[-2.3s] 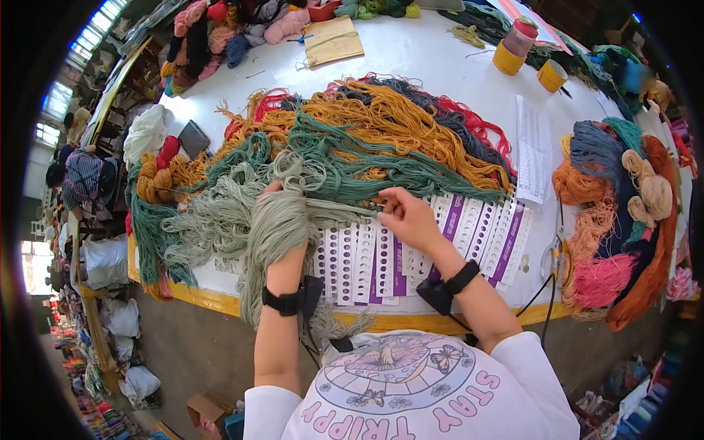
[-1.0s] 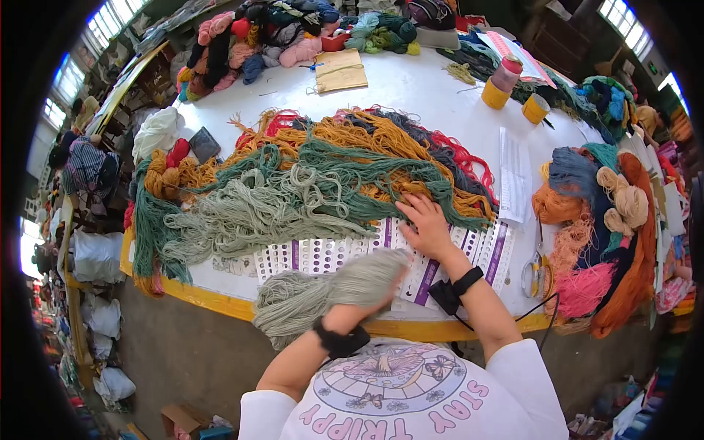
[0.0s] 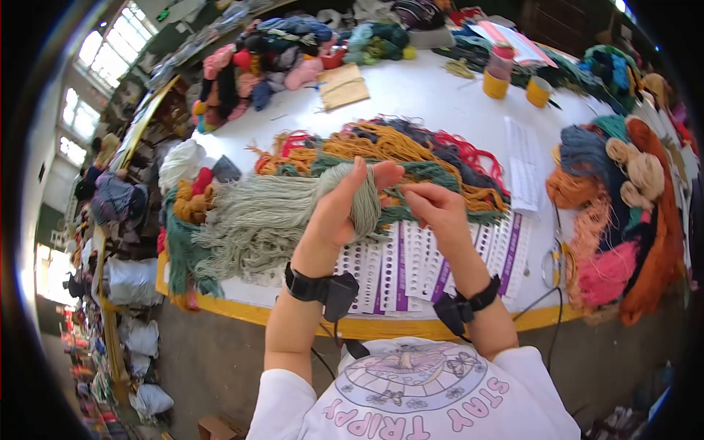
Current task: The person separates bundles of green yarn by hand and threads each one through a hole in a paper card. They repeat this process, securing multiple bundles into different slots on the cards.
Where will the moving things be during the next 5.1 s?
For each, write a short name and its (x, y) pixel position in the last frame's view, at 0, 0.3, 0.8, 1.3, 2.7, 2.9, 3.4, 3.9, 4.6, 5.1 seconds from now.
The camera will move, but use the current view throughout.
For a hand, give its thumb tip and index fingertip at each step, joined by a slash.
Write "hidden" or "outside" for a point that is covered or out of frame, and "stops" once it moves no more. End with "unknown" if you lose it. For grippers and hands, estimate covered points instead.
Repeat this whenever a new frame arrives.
large sage green yarn skein: (295, 206) (308, 210) stops
left hand: (360, 158)/(388, 160) (381, 190)/(407, 191) (372, 199)/(401, 199) (356, 196)/(382, 200) (368, 200)/(386, 199) (374, 205)/(384, 198) (372, 204)/(381, 201) (362, 196)/(388, 199) (371, 200)/(381, 197) (377, 205)/(380, 199)
right hand: (410, 197)/(404, 192) (401, 204)/(396, 206) (391, 214)/(384, 214) (398, 203)/(390, 209) (390, 215)/(386, 214) (391, 214)/(387, 213) (392, 211)/(388, 214) (383, 212)/(382, 217) (388, 211)/(385, 211) (387, 207)/(385, 211)

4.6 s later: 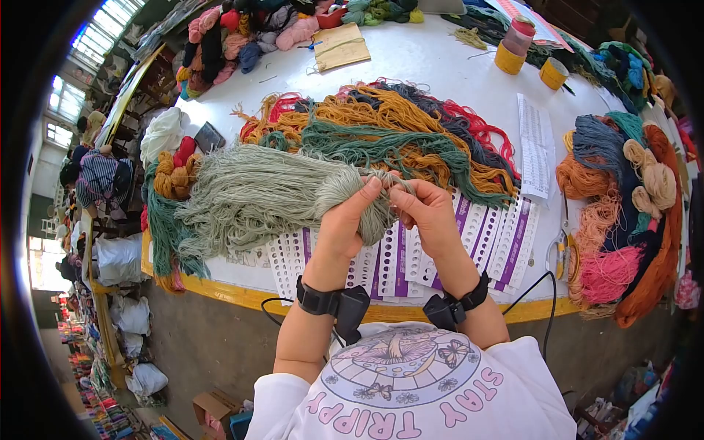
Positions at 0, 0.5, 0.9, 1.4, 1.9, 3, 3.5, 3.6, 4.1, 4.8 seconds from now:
large sage green yarn skein: (297, 186) (299, 186) (299, 186) (297, 187) (297, 186) (292, 187) (267, 181) (252, 176) (198, 188) (303, 193)
thin sage green yarn bundle: hidden hidden hidden hidden hidden hidden (410, 138) (436, 126) (465, 162) (493, 203)
left hand: (376, 180)/(388, 176) (383, 186)/(386, 178) (377, 187)/(384, 179) (372, 180)/(381, 177) (373, 175)/(386, 174) (367, 180)/(373, 177) (200, 181)/(207, 166) (179, 184)/(185, 173) (181, 152)/(186, 173) (405, 203)/(400, 200)
right hand: (395, 192)/(392, 192) (394, 188)/(391, 191) (401, 180)/(391, 185) (390, 190)/(386, 188) (387, 192)/(384, 190) (385, 182)/(380, 185) (480, 124)/(466, 118) (530, 120)/(524, 123) (587, 139)/(575, 140) (414, 202)/(414, 200)

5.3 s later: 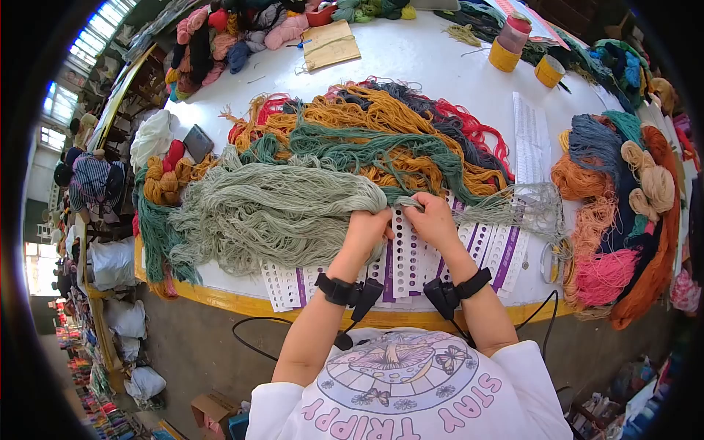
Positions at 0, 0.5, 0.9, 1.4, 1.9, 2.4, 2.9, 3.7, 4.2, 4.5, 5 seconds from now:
large sage green yarn skein: (292, 200) (293, 201) (284, 202) (293, 200) (274, 202) (294, 200) (294, 199) (273, 216) stops
thin sage green yarn bundle: (484, 209) (484, 209) (482, 211) (480, 210) (377, 199) (382, 204) (384, 207) hidden hidden hidden hidden
left hand: (391, 211)/(392, 216) (395, 213)/(395, 211) (370, 216)/(367, 210) (373, 197)/(380, 204) (320, 169)/(324, 172) (378, 211)/(375, 198) (376, 208)/(377, 196) (346, 203)/(381, 203) (337, 198)/(366, 197) (354, 208)/(368, 202) (354, 207)/(367, 206)
right hand: (407, 206)/(409, 206) (412, 203)/(408, 208) (413, 200)/(408, 203) (412, 205)/(409, 207) (407, 198)/(403, 197) (400, 209)/(403, 206) (400, 211)/(403, 202) (378, 217)/(374, 219) (374, 218)/(372, 218) (378, 216)/(375, 216) (385, 211)/(378, 214)

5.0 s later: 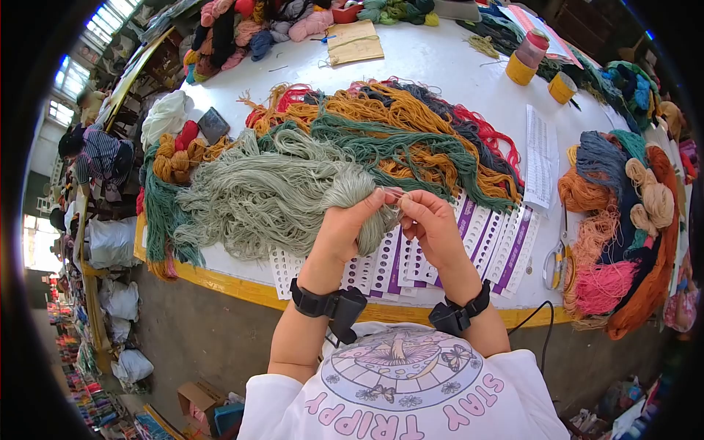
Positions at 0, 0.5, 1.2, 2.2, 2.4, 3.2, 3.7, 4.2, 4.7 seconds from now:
left hand: (380, 193)/(392, 194) (375, 185)/(395, 190) (379, 190)/(387, 187) (372, 185)/(384, 181) (372, 186)/(381, 180) (370, 184)/(381, 183) (379, 188)/(390, 183) (376, 188)/(390, 185) (379, 193)/(385, 187)
right hand: (408, 201)/(400, 204) (394, 204)/(391, 205) (397, 204)/(391, 200) (392, 197)/(386, 200) (395, 196)/(388, 201) (394, 195)/(387, 194) (390, 198)/(389, 201) (391, 198)/(389, 203) (400, 194)/(389, 196)

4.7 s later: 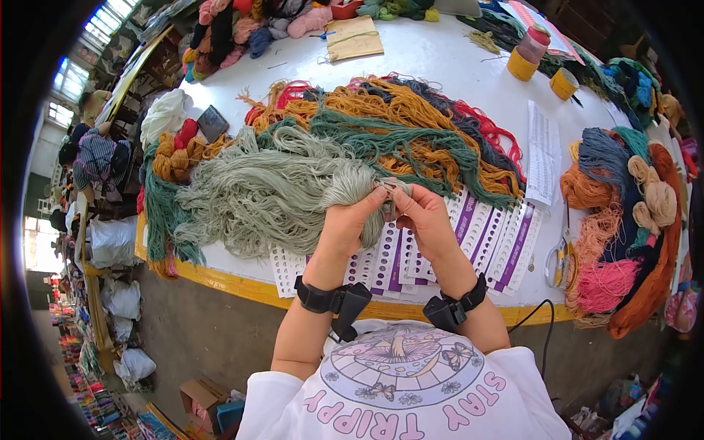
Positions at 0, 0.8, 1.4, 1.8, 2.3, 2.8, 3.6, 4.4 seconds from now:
large sage green yarn skein: (297, 191) (231, 204) (334, 183) (336, 185) (336, 183) (335, 185) (344, 184) (334, 180)
thin sage green yarn bundle: hidden (495, 191) (513, 203) (507, 205) (508, 203) (508, 203) (505, 204) (423, 192)
left hand: (378, 190)/(385, 184) (144, 188)/(149, 184) (437, 201)/(435, 202) (427, 200)/(415, 202) (423, 204)/(425, 207) (412, 204)/(402, 206) (434, 221)/(430, 211) (401, 201)/(401, 191)
right hand: (400, 191)/(389, 193) (642, 208)/(640, 209) (447, 198)/(436, 197) (440, 200)/(438, 200) (438, 201)/(440, 205) (445, 196)/(436, 200) (435, 207)/(431, 198) (429, 199)/(431, 196)

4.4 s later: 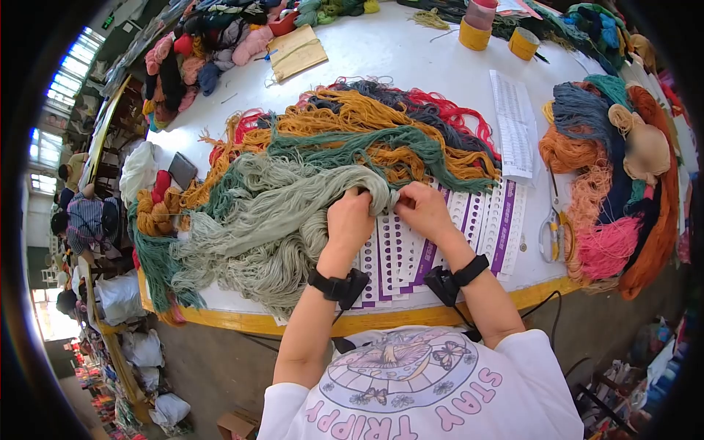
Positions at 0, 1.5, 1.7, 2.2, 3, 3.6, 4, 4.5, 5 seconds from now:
large sage green yarn skein: (297, 207) (276, 234) stops
left hand: (369, 212)/(367, 201) (340, 202)/(367, 196) (339, 201)/(371, 199) (333, 198)/(370, 195) (342, 199)/(370, 196) (360, 207)/(359, 190) (356, 205)/(369, 197) (347, 199)/(366, 197) (347, 201)/(350, 195)
right hand: (396, 204)/(399, 199) (387, 205)/(378, 211) (395, 199)/(383, 205) (382, 210)/(373, 209) (374, 216)/(367, 216) (377, 217)/(372, 214) (372, 219)/(369, 217) (369, 220)/(367, 221) (381, 208)/(374, 215)

